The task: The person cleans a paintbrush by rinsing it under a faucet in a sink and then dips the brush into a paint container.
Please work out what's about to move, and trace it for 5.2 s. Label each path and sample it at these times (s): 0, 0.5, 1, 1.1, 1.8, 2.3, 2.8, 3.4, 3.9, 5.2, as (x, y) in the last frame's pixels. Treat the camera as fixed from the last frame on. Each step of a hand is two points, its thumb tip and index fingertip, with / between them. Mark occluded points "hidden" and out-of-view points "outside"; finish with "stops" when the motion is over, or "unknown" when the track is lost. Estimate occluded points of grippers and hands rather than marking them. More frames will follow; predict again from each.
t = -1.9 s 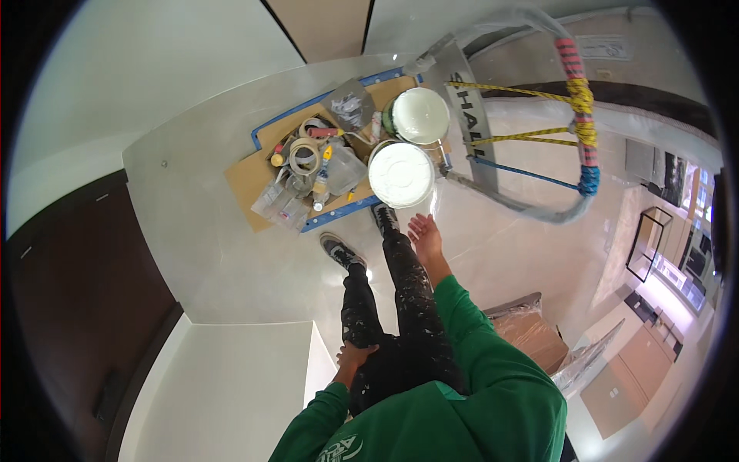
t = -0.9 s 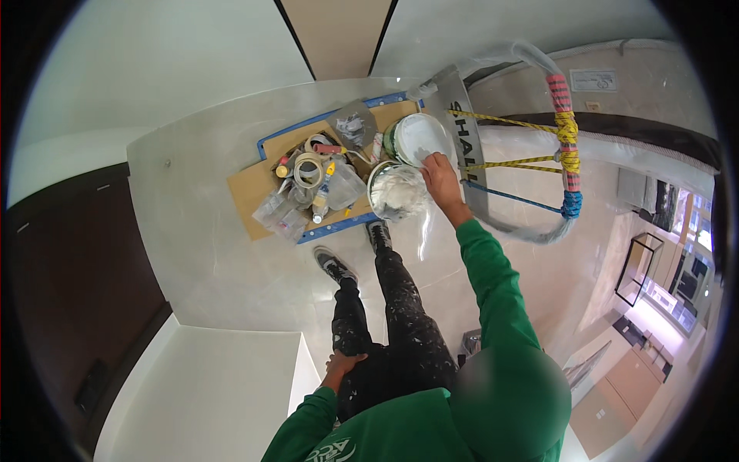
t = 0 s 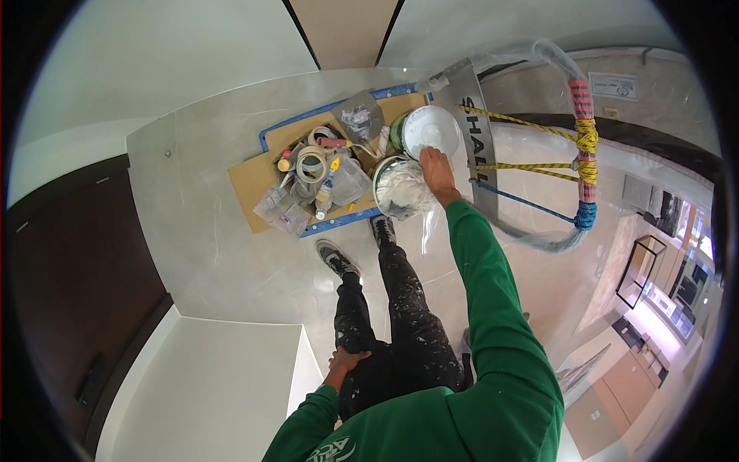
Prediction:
left hand: (371, 354)/(338, 348) (372, 349)/(337, 344) (392, 350)/(357, 354) (393, 354)/(362, 360) (385, 349)/(378, 350) (376, 333)/(375, 334) (353, 365)/(355, 362) (415, 394)/(424, 387) (459, 370)/(468, 346) (419, 432)/(419, 425)
right hand: (424, 161)/(424, 157) (417, 158)/(416, 139) (415, 164)/(411, 149) (416, 164)/(411, 150) (413, 114)/(435, 102) (408, 117)/(431, 104) (411, 157)/(424, 135) (390, 320)/(393, 305) (347, 364)/(351, 352) (352, 417)/(348, 409)

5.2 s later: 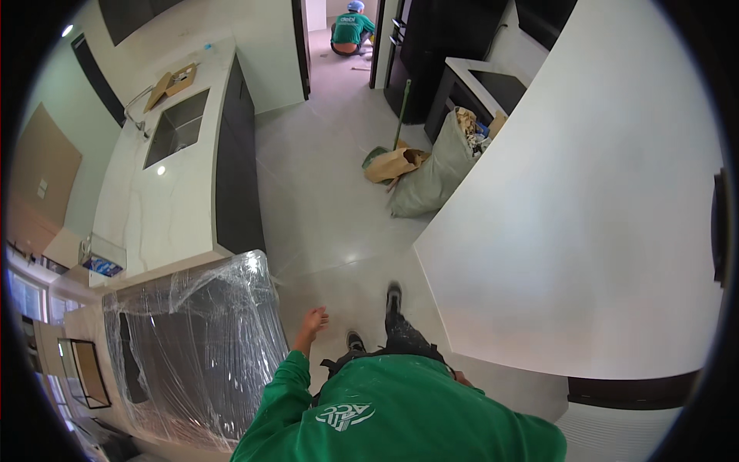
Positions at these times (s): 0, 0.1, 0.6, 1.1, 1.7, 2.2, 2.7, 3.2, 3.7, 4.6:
left hand: (322, 307)/(322, 311) (310, 299)/(311, 303) (286, 283)/(288, 292) (272, 229)/(275, 239) (268, 127)/(269, 133) (260, 123)/(259, 134) (275, 88)/(274, 95) (293, 58)/(292, 62) (284, 75)/(282, 81) (288, 71)/(286, 77)
right hand: (442, 373)/(443, 374) (432, 371)/(433, 368) (418, 227)/(420, 230) (397, 202)/(400, 207) (380, 189)/(385, 194) (368, 106)/(368, 109) (367, 103)/(368, 108) (351, 129)/(350, 134) (345, 91)/(344, 94) (342, 94)/(342, 97)

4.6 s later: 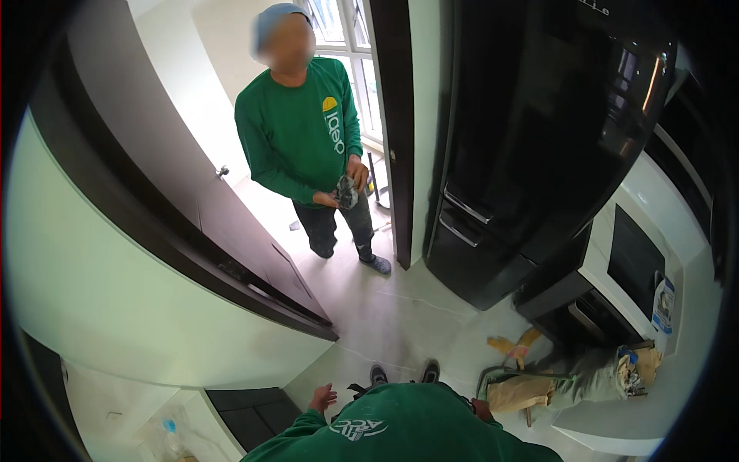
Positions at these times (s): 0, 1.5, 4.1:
left hand: (331, 382)/(333, 386) (331, 354)/(330, 359) (385, 377)/(378, 371)
right hand: (468, 402)/(469, 405) (481, 421)/(478, 422) unknown

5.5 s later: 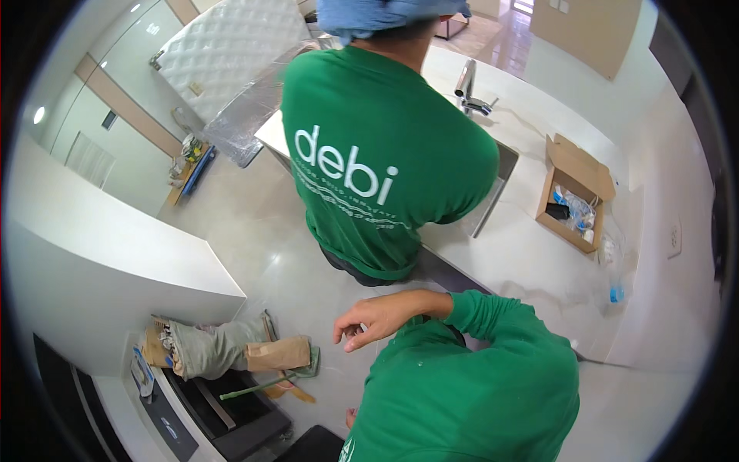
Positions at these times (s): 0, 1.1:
left hand: (350, 405)/(358, 405) (432, 422)/(439, 416)
right hand: (351, 349)/(342, 343) (347, 359)/(331, 353)

